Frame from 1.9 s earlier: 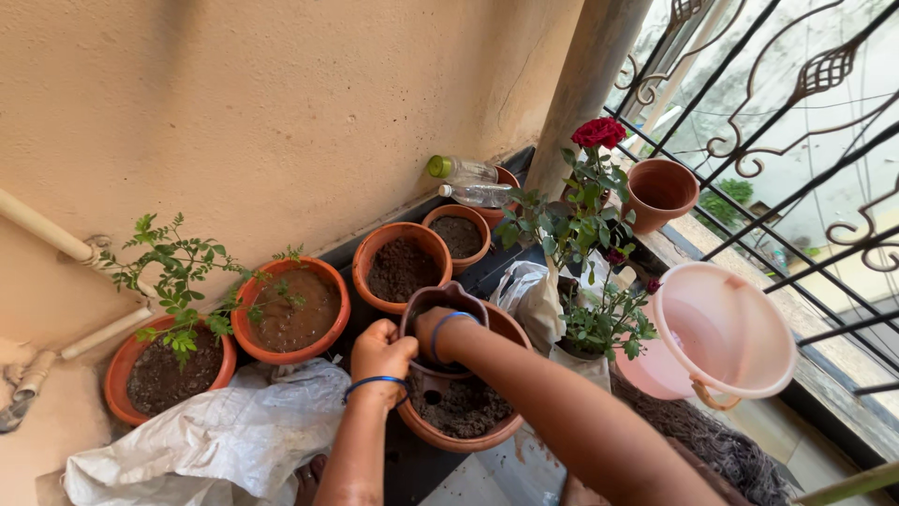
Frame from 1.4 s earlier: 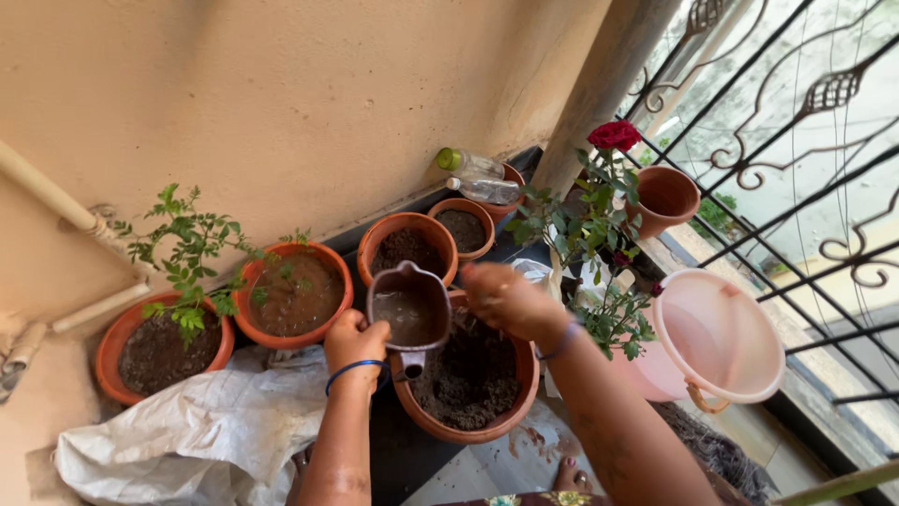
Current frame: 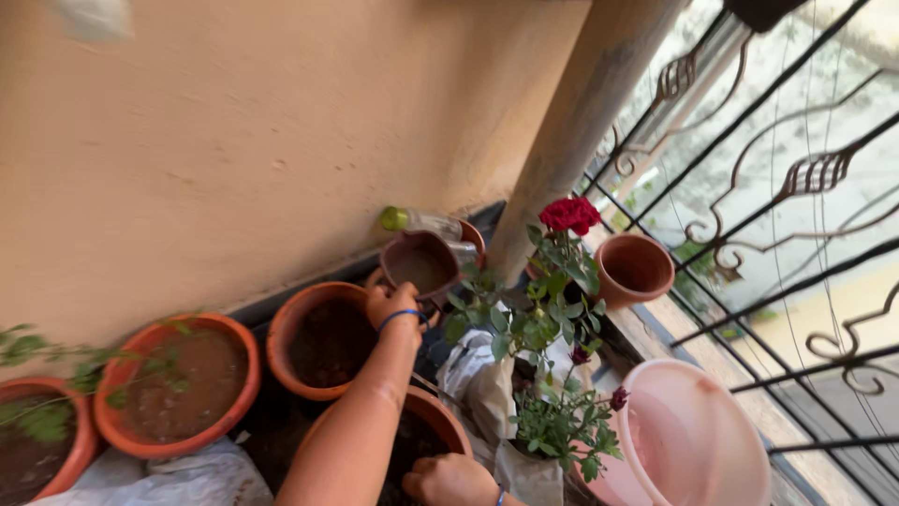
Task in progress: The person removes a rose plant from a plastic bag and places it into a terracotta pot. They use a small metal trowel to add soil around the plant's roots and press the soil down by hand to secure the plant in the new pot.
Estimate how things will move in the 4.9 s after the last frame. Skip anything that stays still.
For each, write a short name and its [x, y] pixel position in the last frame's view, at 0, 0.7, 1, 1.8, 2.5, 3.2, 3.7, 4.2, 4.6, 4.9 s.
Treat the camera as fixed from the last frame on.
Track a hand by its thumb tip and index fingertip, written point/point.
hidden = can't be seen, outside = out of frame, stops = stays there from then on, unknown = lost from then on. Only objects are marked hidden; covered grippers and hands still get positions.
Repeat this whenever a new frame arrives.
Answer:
brown plastic watering mug: [419, 264] [420, 286] stops
red rose plant in black nursery bag: [541, 302] [541, 302] [541, 302] [541, 302] [531, 314] [504, 328] [509, 362] [500, 388] [507, 398] [565, 341]
white plastic carry bag: [485, 387] [485, 387] [485, 387] [518, 415] [500, 404] [494, 409] [494, 393] [485, 366] [498, 389] [509, 407]
left hand: [414, 286]/[403, 286] [416, 295]/[411, 300] [467, 364]/[468, 364] [484, 383]/[469, 381] [460, 386]/[460, 385] [469, 370]/[470, 352] [466, 370]/[466, 355] [469, 374]/[467, 365] [466, 382]/[462, 375] [468, 372]/[465, 367]
right hand: [423, 495]/[420, 490] outside/[461, 504] outside/[497, 493] [541, 457]/[533, 430] [491, 398]/[527, 378] [489, 381]/[493, 371] [486, 378]/[493, 370] [490, 384]/[498, 378] [497, 392]/[505, 386] [495, 393]/[500, 386]

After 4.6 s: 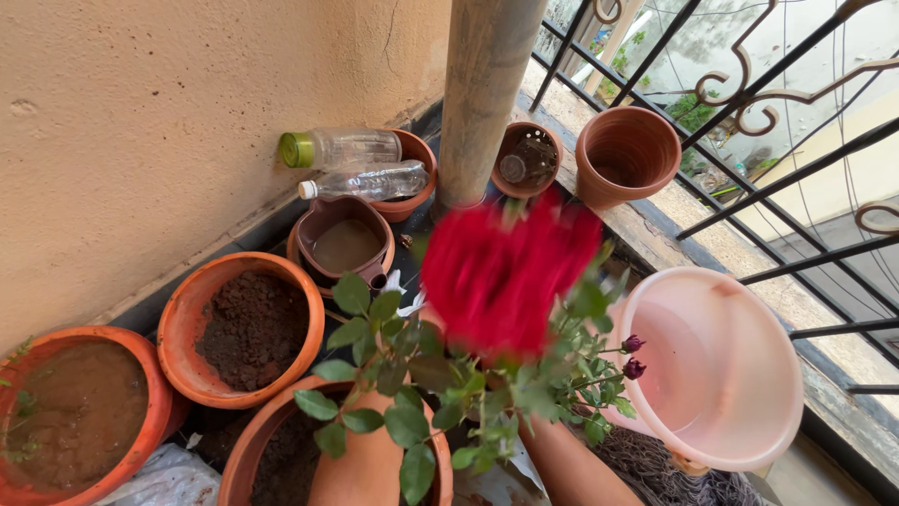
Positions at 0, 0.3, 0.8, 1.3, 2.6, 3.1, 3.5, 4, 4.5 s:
red rose plant in black nursery bag: [471, 372] [531, 297] [405, 252] [100, 209] outside [54, 358] [137, 390] [73, 371] [113, 377]
white plastic carry bag: [461, 355] [474, 377] stops
left hand: [438, 337]/[435, 328] [436, 328]/[434, 321] [344, 318]/[352, 311] [182, 380]/[215, 362] [224, 413]/[167, 358] [175, 443]/[160, 378] [171, 442]/[168, 381] [194, 433]/[159, 366] [178, 427]/[142, 360]
right hand: [471, 348]/[481, 338] [463, 358]/[470, 346] [396, 347]/[398, 335] [162, 386]/[225, 374] [233, 452]/[230, 419] [604, 504]/[598, 497] [607, 496]/[600, 488] [518, 490]/[529, 492] outside

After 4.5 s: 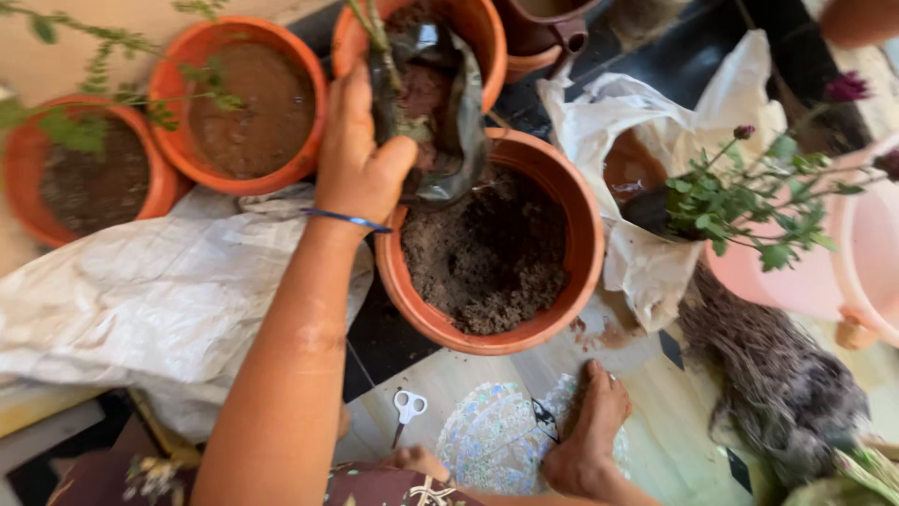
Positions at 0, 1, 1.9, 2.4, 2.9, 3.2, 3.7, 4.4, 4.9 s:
red rose plant in black nursery bag: [379, 49] outside outside outside outside outside outside outside outside
small white-handled scissors: [405, 415] [557, 312] [481, 185] [439, 184] hidden hidden hidden hidden hidden
left hand: [400, 140]/[373, 57] [378, 179]/[331, 97] [393, 109]/[379, 53] [424, 161]/[370, 59] [436, 168]/[371, 69] [450, 177]/[369, 66] [464, 176]/[374, 71] stops
right hand: [419, 481]/[413, 470] [602, 332]/[565, 307] [481, 219]/[473, 180] [484, 200]/[466, 173] [561, 177]/[562, 163] [489, 179]/[502, 167] [490, 194]/[503, 172] [480, 186]/[496, 176] [481, 184]/[499, 175]

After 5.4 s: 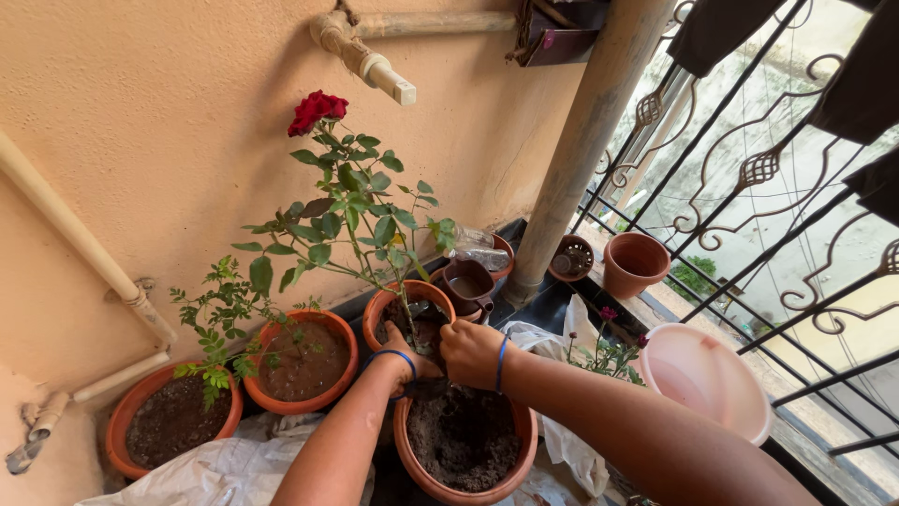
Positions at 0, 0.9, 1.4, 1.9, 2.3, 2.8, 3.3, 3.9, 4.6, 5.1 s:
small white-handled scissors: hidden hidden [483, 355] [471, 366] [484, 365] [477, 360] [475, 332] [425, 316] [527, 288] [474, 325]
left hand: [445, 371]/[385, 319] [426, 369]/[383, 317] [429, 380]/[390, 314] [418, 380]/[394, 310] [399, 375]/[396, 317] [401, 376]/[396, 319] [404, 383]/[401, 321] [399, 380]/[397, 320] [399, 385]/[391, 321] [405, 388]/[393, 326]
right hand: [463, 368]/[469, 359] [466, 370]/[470, 362] [466, 371]/[488, 362] [458, 372]/[468, 352] [475, 369]/[482, 353] [475, 359]/[479, 349] [456, 333]/[464, 320] [422, 319]/[429, 310] [516, 296]/[527, 286] [474, 333]/[464, 321]

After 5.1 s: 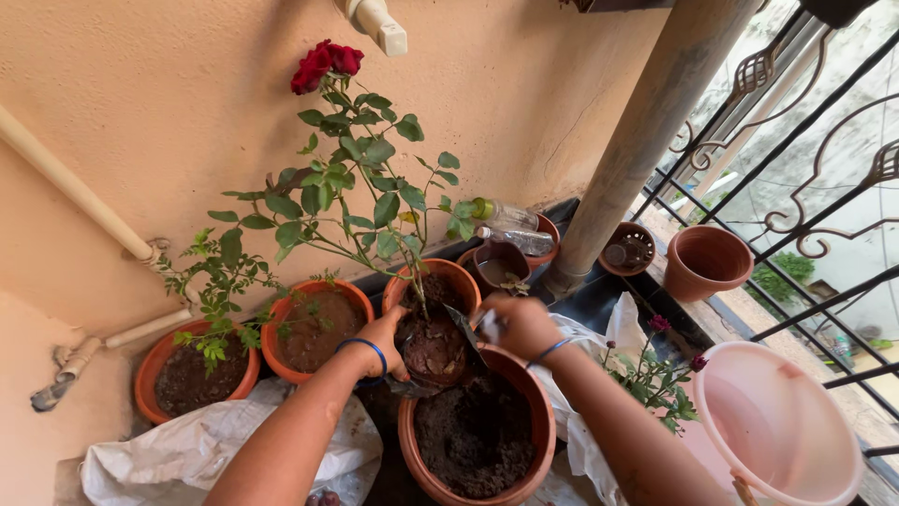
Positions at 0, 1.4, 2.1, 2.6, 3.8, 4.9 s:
small white-handled scissors: [489, 322] [444, 364] [515, 291] [454, 306] [469, 295] [492, 346]
right hand: [489, 331]/[478, 316] [461, 367]/[444, 353] [513, 292]/[516, 279] [461, 315]/[456, 301] [465, 307]/[463, 296] [484, 373]/[495, 347]

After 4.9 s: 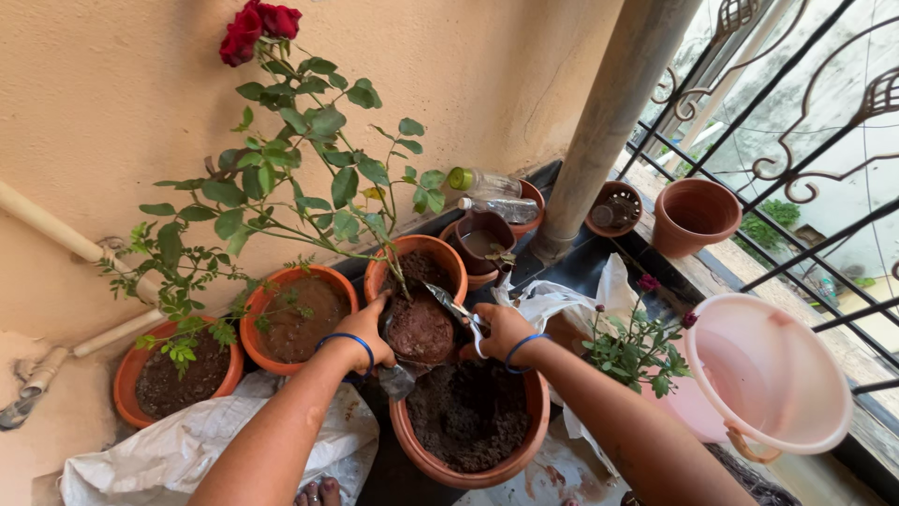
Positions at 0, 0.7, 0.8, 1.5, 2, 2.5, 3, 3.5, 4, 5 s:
red rose plant in black nursery bag: [341, 190] [342, 187] [349, 184] [352, 184] [351, 181] [352, 180] [353, 181] [358, 177] [368, 178] [368, 176]
left hand: [391, 363]/[382, 288] [410, 360]/[342, 320] [413, 358]/[344, 325] [417, 354]/[366, 333] [419, 357]/[411, 355] [418, 354]/[416, 355] [413, 355]/[413, 356] [414, 353]/[414, 358] [407, 345]/[412, 352] [400, 340]/[405, 350]
right hand: [468, 355]/[479, 328] [513, 345]/[489, 310] [510, 356]/[494, 323] [477, 359]/[481, 357] [468, 354]/[474, 351] [466, 360]/[478, 354] [470, 366]/[479, 360] [466, 364]/[475, 359] [459, 375]/[468, 368] [442, 388]/[447, 387]

